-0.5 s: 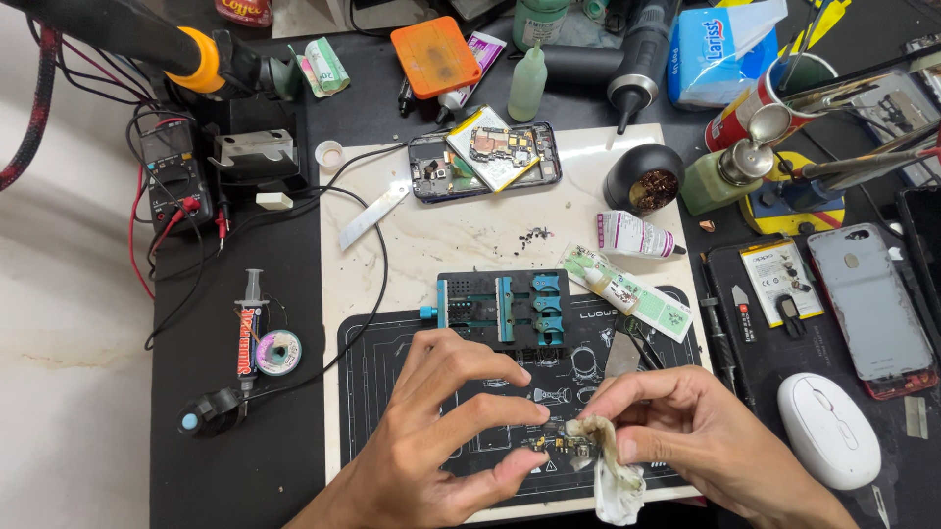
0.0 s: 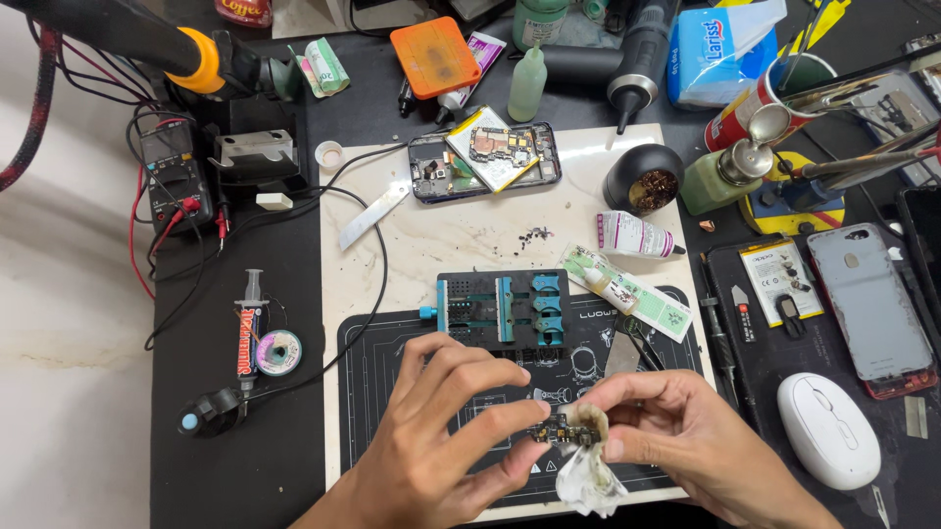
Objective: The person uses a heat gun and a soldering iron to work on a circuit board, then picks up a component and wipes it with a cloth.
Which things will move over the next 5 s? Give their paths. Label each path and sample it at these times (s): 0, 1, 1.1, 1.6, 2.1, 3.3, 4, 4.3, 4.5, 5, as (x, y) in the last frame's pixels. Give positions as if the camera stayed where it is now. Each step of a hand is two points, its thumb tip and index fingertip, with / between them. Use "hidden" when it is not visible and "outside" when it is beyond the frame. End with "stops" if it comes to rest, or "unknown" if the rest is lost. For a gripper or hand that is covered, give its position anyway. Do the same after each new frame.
small black circuit board: (565, 432) (553, 419) (554, 423) (567, 426) (569, 447) (549, 463) (556, 448) (564, 450) (562, 453) (554, 449)
stained white wiping cloth: (591, 467) (612, 439) (608, 450) (614, 476) (621, 481) (594, 402) (609, 434) (616, 448) (613, 458) (562, 461)
left hand: (539, 451)/(536, 412) (523, 440)/(516, 401) (524, 443)/(517, 403) (529, 446)/(531, 422) (518, 462)/(549, 474) (525, 458)/(527, 427) (542, 453)/(539, 444) (545, 455)/(540, 445) (549, 460)/(540, 448) (554, 464)/(546, 454)
right hand: (605, 447)/(581, 419) (626, 423)/(606, 400) (627, 432)/(607, 405) (621, 449)/(602, 438) (608, 446)/(600, 441) (607, 390)/(600, 372) (611, 422)/(595, 402) (623, 439)/(605, 415) (625, 449)/(604, 418) (572, 463)/(571, 436)

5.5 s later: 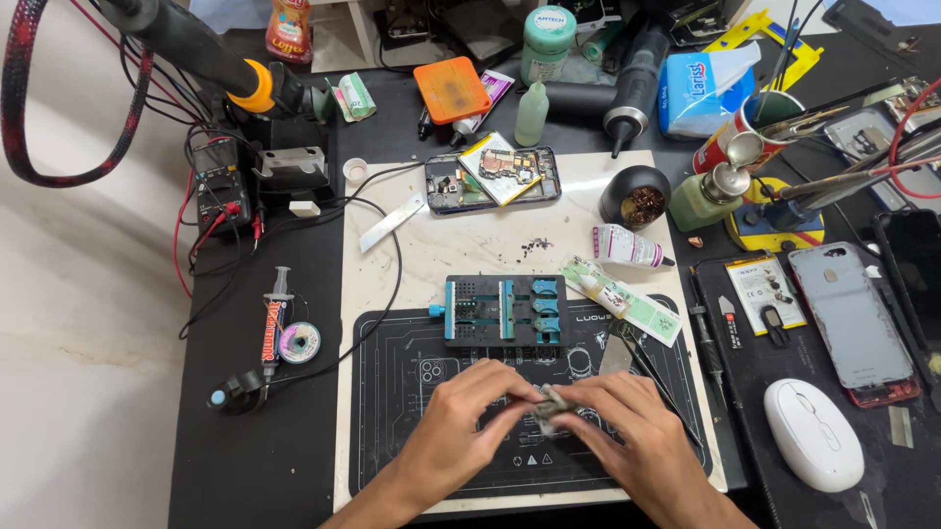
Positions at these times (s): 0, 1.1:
left hand: (533, 412)/(534, 396) (543, 392)/(545, 380)
right hand: (568, 424)/(566, 396) (574, 403)/(571, 385)

